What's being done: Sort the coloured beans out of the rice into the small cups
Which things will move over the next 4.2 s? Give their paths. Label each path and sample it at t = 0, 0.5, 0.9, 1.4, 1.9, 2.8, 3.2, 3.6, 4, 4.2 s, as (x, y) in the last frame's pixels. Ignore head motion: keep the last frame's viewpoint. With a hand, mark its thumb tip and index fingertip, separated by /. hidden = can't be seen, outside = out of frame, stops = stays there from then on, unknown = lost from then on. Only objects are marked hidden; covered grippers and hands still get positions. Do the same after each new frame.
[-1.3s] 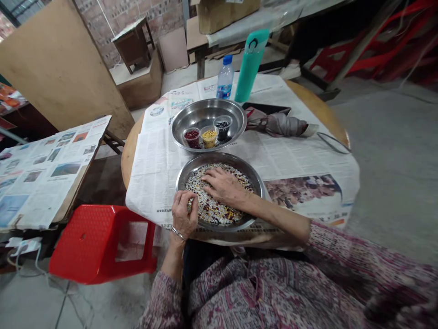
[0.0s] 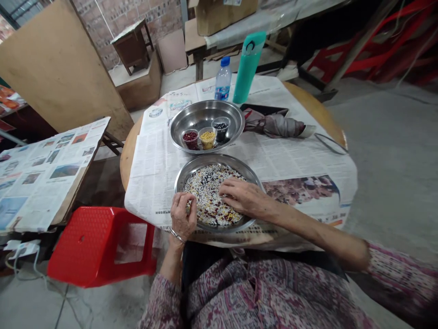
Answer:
yellow bean: hidden (220, 192) (215, 185) (217, 140) (204, 136) hidden hidden hidden hidden hidden
right hand: (223, 197)/(221, 200) (222, 193)/(222, 198) (219, 186)/(217, 190) (221, 141)/(214, 143) (205, 135)/(203, 138) (211, 183)/(211, 187) (214, 185)/(212, 188) (200, 208)/(197, 206) (224, 188)/(222, 184) (221, 206)/(217, 198)

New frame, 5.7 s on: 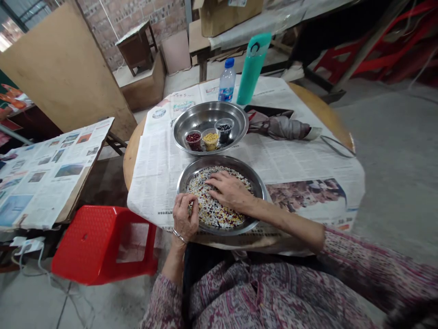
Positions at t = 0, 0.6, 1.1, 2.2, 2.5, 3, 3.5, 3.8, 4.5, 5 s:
black bean: hidden hidden hidden hidden (210, 190) (225, 119) (219, 129) (220, 128) hidden hidden
right hand: (209, 190)/(204, 184) (222, 189)/(219, 189) (219, 212)/(217, 207) (216, 196)/(213, 199) (215, 192)/(212, 194) (224, 118)/(225, 120) (213, 125)/(219, 127) (220, 126)/(223, 129) (212, 211)/(213, 215) (219, 193)/(216, 190)

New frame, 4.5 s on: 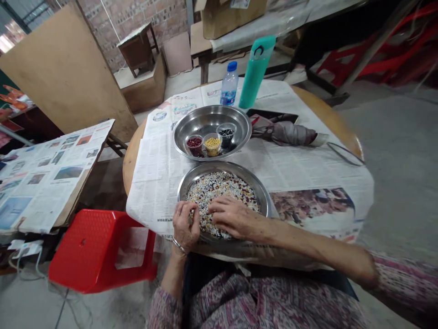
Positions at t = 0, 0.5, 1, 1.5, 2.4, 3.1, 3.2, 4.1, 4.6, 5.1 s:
right hand: (213, 220)/(214, 224) (221, 200)/(217, 197) (221, 209)/(220, 211) (222, 206)/(220, 208) (207, 214)/(201, 204) (233, 211)/(229, 203) (232, 214)/(226, 206) (228, 201)/(225, 199) (218, 211)/(214, 211) (217, 214)/(212, 215)

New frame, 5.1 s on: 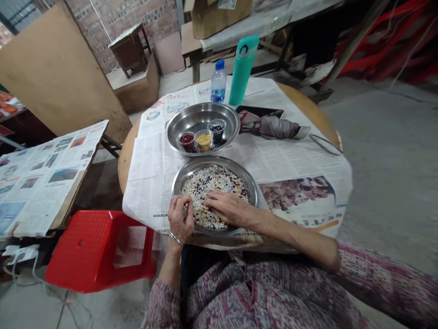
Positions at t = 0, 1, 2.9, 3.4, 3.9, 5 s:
right hand: (210, 207)/(206, 209) (222, 217)/(217, 221) (234, 212)/(225, 217) (242, 198)/(233, 201) (232, 205)/(218, 208) (224, 203)/(220, 208)

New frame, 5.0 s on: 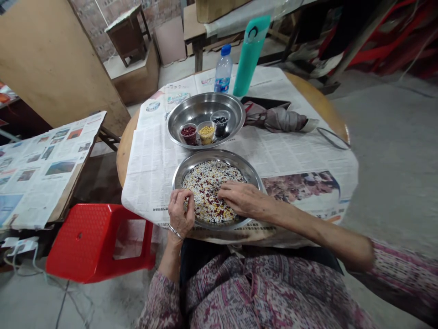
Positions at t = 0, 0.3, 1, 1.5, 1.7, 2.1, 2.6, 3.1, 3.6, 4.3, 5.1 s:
right hand: (225, 197)/(221, 202) (233, 203)/(229, 211) (225, 199)/(212, 201) (213, 219)/(202, 222) (210, 207)/(192, 202) (203, 215)/(196, 210) (189, 190)/(188, 188) (210, 183)/(206, 175) (196, 198)/(190, 179) (192, 196)/(187, 178) (192, 198)/(185, 182)

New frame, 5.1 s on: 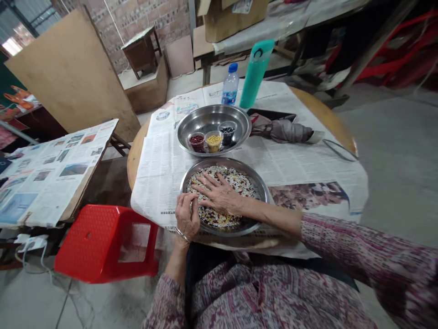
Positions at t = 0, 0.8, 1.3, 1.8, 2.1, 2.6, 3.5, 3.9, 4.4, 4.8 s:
red bean: hidden hidden hidden hidden hidden hidden hidden (236, 193) (203, 144) (190, 141)
left hand: (196, 201)/(201, 198) (230, 200)/(220, 175) (238, 203)/(231, 178) (233, 196)/(228, 176) (218, 181)/(210, 169) (247, 176)/(237, 171) (239, 204)/(233, 180) (237, 202)/(231, 177) (220, 197)/(227, 197) (225, 206)/(227, 199)
right hand: (200, 203)/(193, 187) (235, 195)/(230, 193) (246, 196)/(235, 190) (247, 196)/(241, 203) (245, 195)/(238, 197) (253, 194)/(244, 190) (248, 195)/(239, 191) (241, 197)/(235, 195) (206, 144)/(202, 146) (194, 141)/(191, 143)

